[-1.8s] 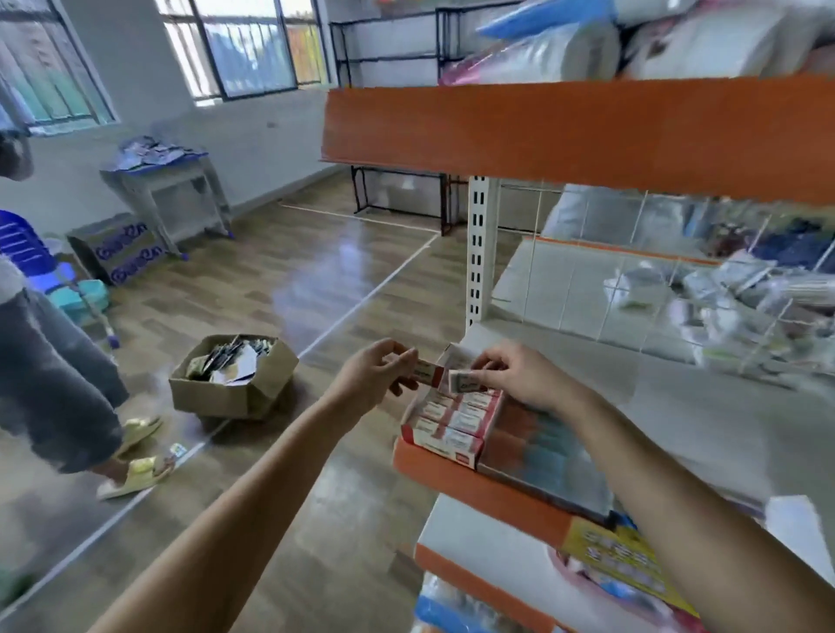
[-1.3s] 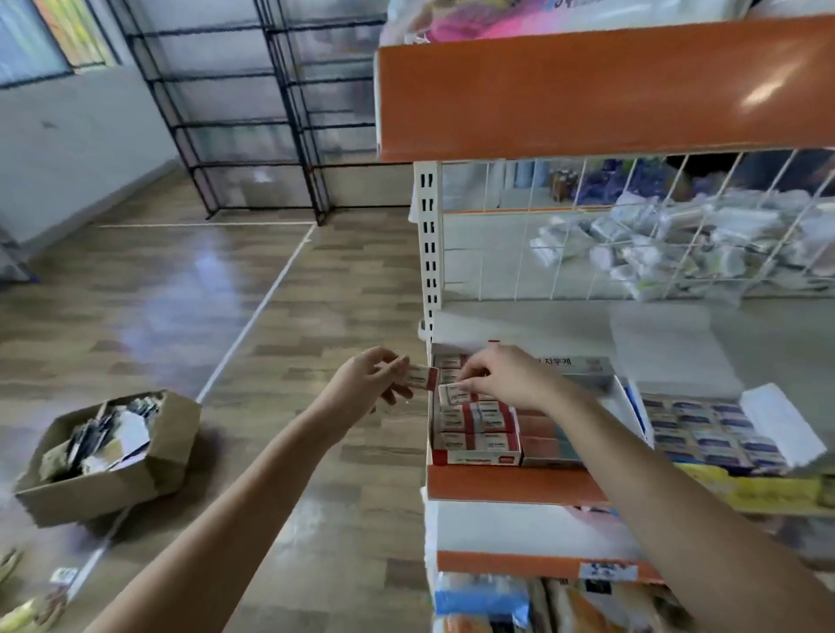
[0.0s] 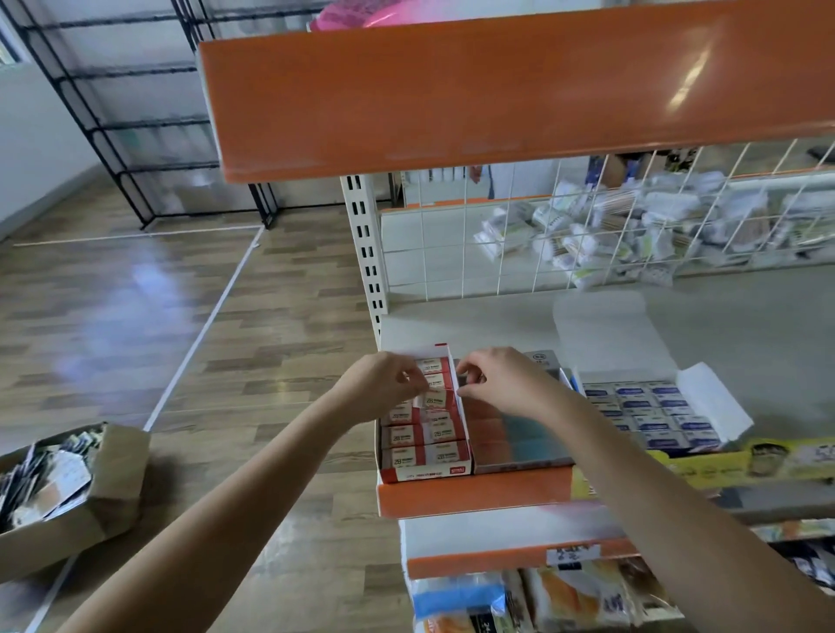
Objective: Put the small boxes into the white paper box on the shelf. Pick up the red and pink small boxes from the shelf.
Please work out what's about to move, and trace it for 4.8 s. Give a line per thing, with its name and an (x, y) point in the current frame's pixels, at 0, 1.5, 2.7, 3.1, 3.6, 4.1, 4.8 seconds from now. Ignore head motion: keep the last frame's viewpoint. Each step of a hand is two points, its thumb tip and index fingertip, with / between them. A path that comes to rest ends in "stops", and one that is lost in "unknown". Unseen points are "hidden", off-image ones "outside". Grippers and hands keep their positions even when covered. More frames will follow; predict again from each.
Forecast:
left hand: (428, 382)/(425, 384) (445, 403)/(442, 399) outside outside outside outside outside
right hand: (456, 387)/(455, 369) (455, 390)/(453, 371) outside outside outside outside outside

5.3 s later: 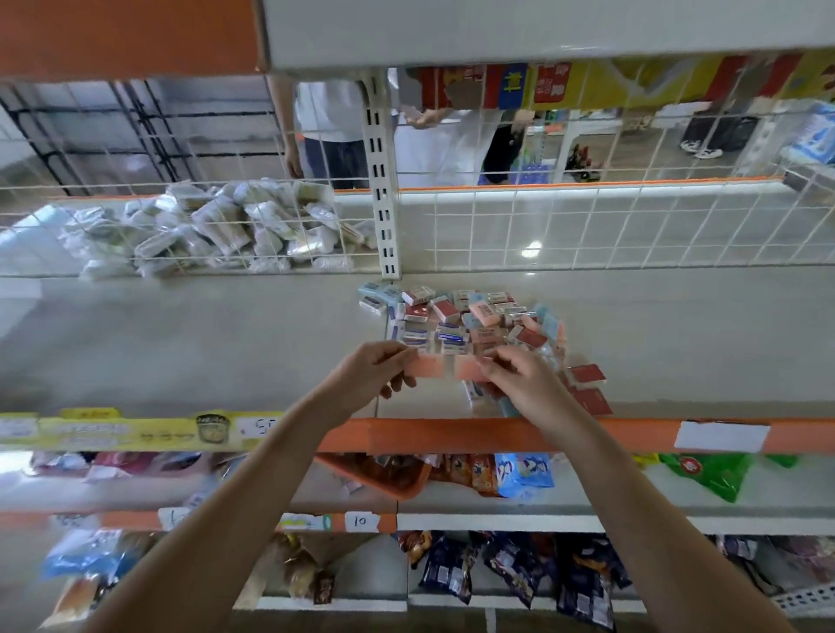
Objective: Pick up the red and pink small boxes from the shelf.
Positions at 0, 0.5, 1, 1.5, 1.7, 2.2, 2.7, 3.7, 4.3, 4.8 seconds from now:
pink small box: (425, 365) (143, 408) outside outside outside outside outside outside stops
pink small box: (471, 368) (176, 400) outside outside outside outside outside stops
left hand: (412, 352)/(423, 365) (115, 398)/(119, 416) outside outside outside outside outside outside outside outside
right hand: (476, 358)/(468, 363) (188, 385)/(172, 400) outside outside outside outside outside outside outside outside

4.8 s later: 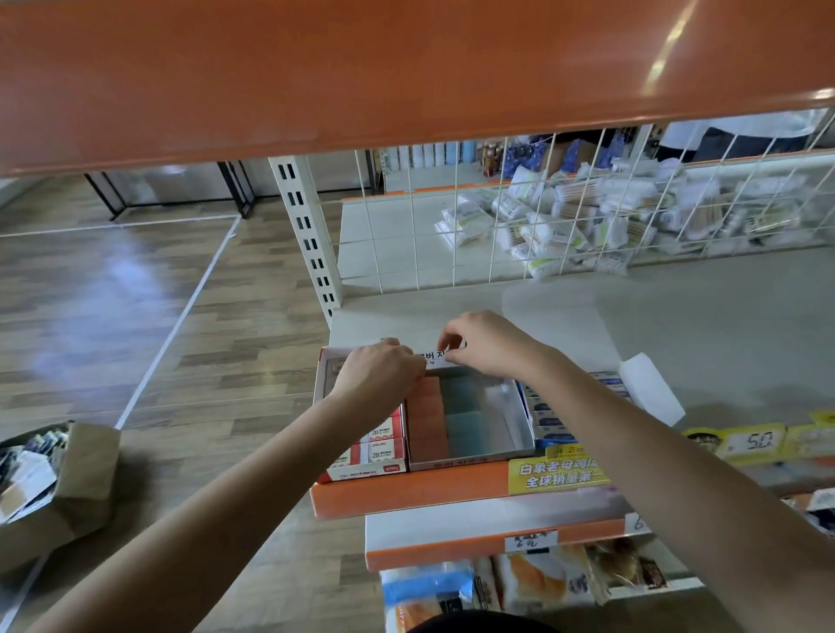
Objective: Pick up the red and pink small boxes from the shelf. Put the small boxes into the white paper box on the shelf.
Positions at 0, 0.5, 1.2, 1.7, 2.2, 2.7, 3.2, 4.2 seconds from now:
left hand: (417, 359)/(421, 361) (480, 318)/(471, 312) outside outside outside outside outside outside
right hand: (443, 350)/(438, 347) (502, 323)/(492, 304) outside outside outside outside outside outside

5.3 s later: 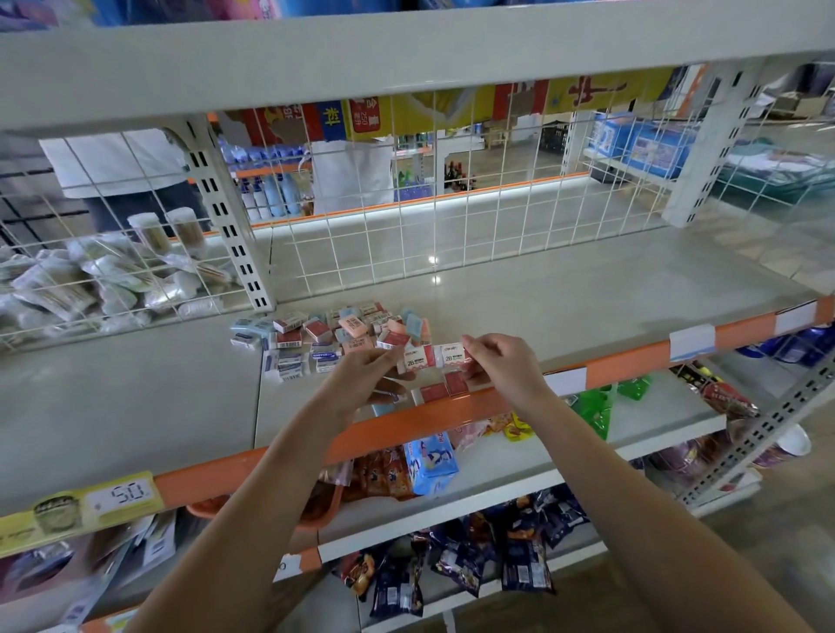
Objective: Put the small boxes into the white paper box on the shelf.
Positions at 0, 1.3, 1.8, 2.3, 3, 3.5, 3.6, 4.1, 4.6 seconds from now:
red and white small box: (417, 358) outside outside outside outside outside outside outside outside
red and white small box: (453, 354) outside outside outside outside outside outside hidden hidden
left hand: (401, 349)/(409, 359) outside outside outside outside outside outside outside outside
right hand: (464, 339)/(462, 357) outside outside outside outside outside outside outside outside

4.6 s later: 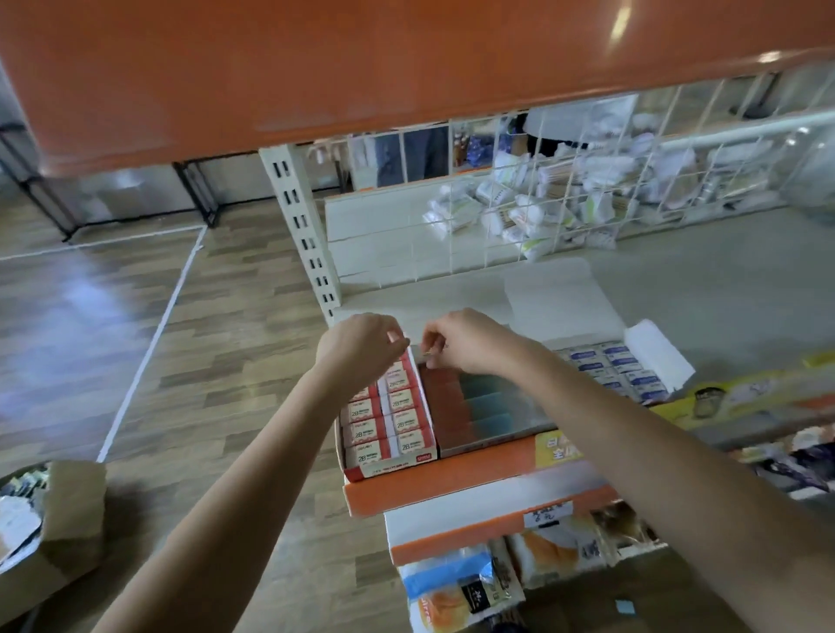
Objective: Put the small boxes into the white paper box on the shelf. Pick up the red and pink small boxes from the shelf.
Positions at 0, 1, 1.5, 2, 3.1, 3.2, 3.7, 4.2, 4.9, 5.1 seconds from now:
pink small box: hidden hidden hidden outside outside outside outside (809, 462) (371, 378) (336, 360)
red and white small box: hidden hidden hidden outside outside outside outside (831, 417) (403, 359) (371, 359)
left hand: (404, 335)/(401, 338) outside outside outside outside outside outside (777, 467)/outside (343, 372)/(362, 385) (308, 350)/(328, 366)
right hand: (427, 358)/(424, 348) outside outside outside outside outside outside (784, 388)/(808, 411) (391, 345)/(405, 359) (364, 347)/(371, 354)

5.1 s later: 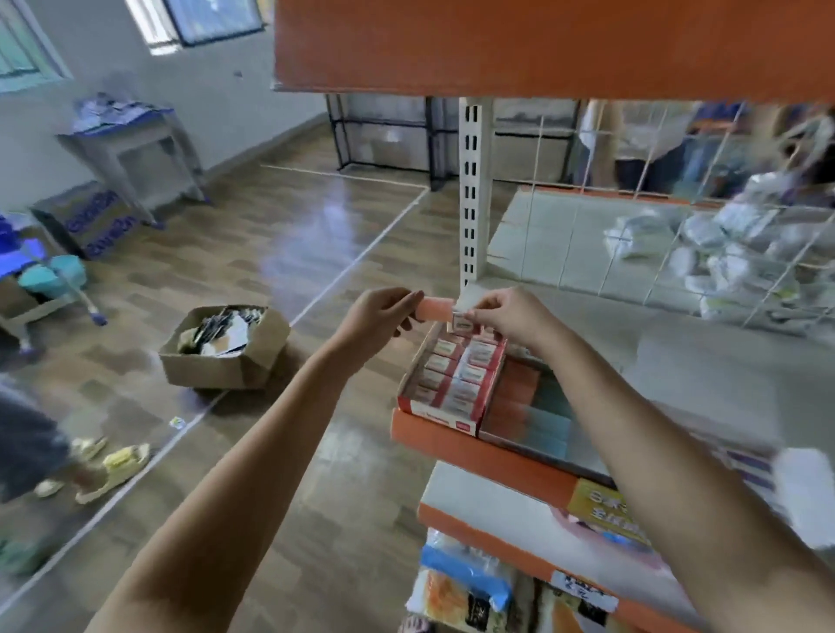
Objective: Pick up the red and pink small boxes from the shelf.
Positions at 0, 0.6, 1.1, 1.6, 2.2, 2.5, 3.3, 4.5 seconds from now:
pink small box: (434, 309) (432, 300) (452, 295) (549, 351) (575, 398) (589, 431) (590, 450) (585, 462)
red and white small box: (463, 324) (448, 332) (448, 343) (448, 343) (448, 343) (448, 343) (448, 343) hidden
left hand: (418, 292)/(425, 310) (425, 283)/(430, 294) (444, 277)/(448, 292) (541, 334)/(549, 338) (571, 382)/(571, 386) (589, 413)/(592, 421) (607, 437)/(598, 433) (712, 380)/(701, 373)
right hand: (464, 314)/(467, 322) (450, 322)/(455, 323) (469, 322)/(471, 317) (594, 356)/(592, 346) (609, 381)/(605, 367) (625, 387)/(620, 372) (638, 394)/(625, 379) (733, 407)/(737, 386)

